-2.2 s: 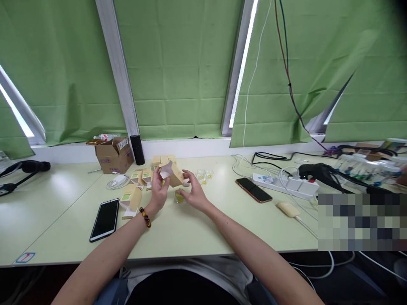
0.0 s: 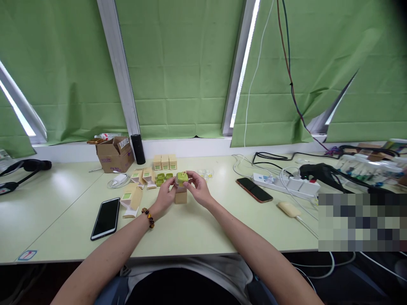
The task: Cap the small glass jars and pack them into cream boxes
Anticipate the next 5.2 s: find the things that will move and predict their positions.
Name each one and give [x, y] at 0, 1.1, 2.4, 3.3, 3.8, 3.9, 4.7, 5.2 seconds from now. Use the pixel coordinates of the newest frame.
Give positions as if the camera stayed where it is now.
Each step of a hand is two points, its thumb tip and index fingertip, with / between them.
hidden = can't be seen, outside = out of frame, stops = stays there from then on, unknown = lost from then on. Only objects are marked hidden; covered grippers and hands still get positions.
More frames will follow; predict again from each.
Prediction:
small glass jar with green cap: [182, 179] [179, 187] [180, 191] [180, 191] [180, 191] hidden hidden hidden
left hand: [178, 183]/[182, 180] [174, 187]/[179, 175] [175, 186]/[180, 175] [175, 185]/[180, 176] [179, 188]/[174, 178] [179, 188]/[174, 178] [175, 190]/[179, 187] [177, 191]/[178, 191]
right hand: [183, 181]/[184, 174] [181, 189]/[179, 183] [182, 184]/[180, 187] [194, 187]/[189, 186] [189, 193]/[184, 189] stops

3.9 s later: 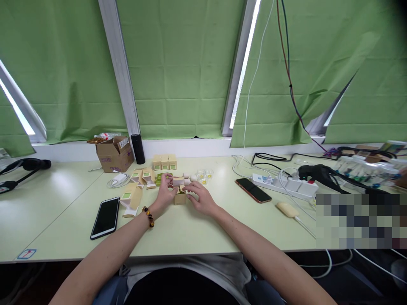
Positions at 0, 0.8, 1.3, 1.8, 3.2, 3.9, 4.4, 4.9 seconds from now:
left hand: [179, 188]/[173, 178] [174, 190]/[179, 187] [177, 191]/[177, 191] [176, 193]/[176, 195] [165, 190]/[168, 192] [168, 193]/[171, 191] [170, 197]/[174, 196] [170, 197]/[172, 200]
right hand: [188, 194]/[182, 191] [187, 191]/[184, 189] [188, 191]/[185, 192] [188, 192]/[184, 193] [196, 191]/[195, 188] [192, 194]/[187, 187] [189, 203]/[189, 190] [184, 200]/[185, 183]

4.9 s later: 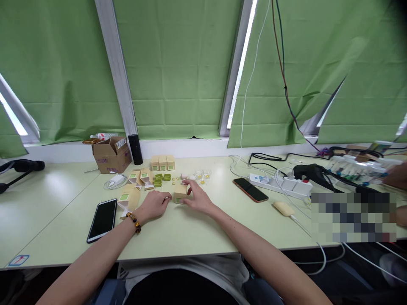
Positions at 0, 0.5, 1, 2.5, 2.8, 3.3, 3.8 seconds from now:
cream cardboard box: [180, 194] [179, 193] [185, 161] [178, 161] stops
right hand: [182, 201]/[183, 183] [182, 199]/[181, 185] [187, 163]/[188, 155] [181, 170]/[179, 165] [184, 168]/[179, 163] [185, 197]/[185, 195] [187, 199]/[184, 198]

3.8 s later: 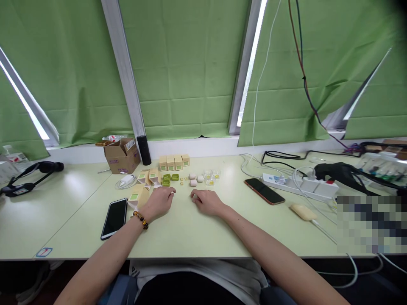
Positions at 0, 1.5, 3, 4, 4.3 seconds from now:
green jar cap: [165, 183] [192, 183] [189, 192] [176, 178] [174, 177]
left hand: [172, 193]/[176, 194] [182, 192]/[188, 187] [182, 194]/[194, 184] [178, 185]/[179, 175] [174, 181]/[177, 172]
right hand: [196, 200]/[193, 198] [193, 191]/[192, 179] [190, 193]/[188, 186] [180, 183]/[180, 185] [186, 183]/[182, 183]

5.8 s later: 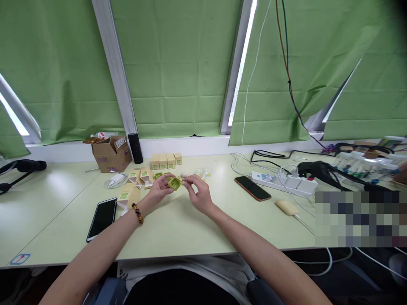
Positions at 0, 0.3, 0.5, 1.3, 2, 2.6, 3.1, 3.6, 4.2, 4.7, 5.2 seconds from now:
left hand: [174, 191]/[174, 177] [179, 195]/[174, 181] [180, 196]/[175, 181] [181, 195]/[176, 181] [184, 197]/[177, 182] [183, 196]/[177, 182] [183, 195]/[178, 182] [181, 192]/[177, 178] [176, 184]/[176, 187] stops
right hand: [187, 183]/[182, 182] [184, 186]/[181, 185] [185, 187]/[180, 186] stops

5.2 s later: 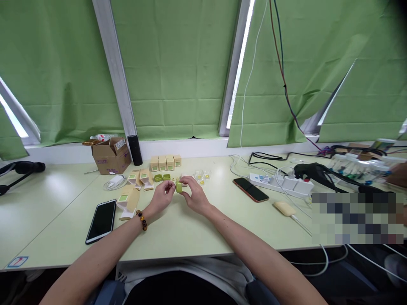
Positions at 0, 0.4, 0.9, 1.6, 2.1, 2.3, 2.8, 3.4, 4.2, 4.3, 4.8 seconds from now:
left hand: [176, 185]/[175, 189] [176, 185]/[175, 189] [176, 185]/[174, 188] [174, 184]/[173, 187] [171, 182]/[171, 186] [168, 181]/[168, 179] [178, 191]/[178, 178] stops

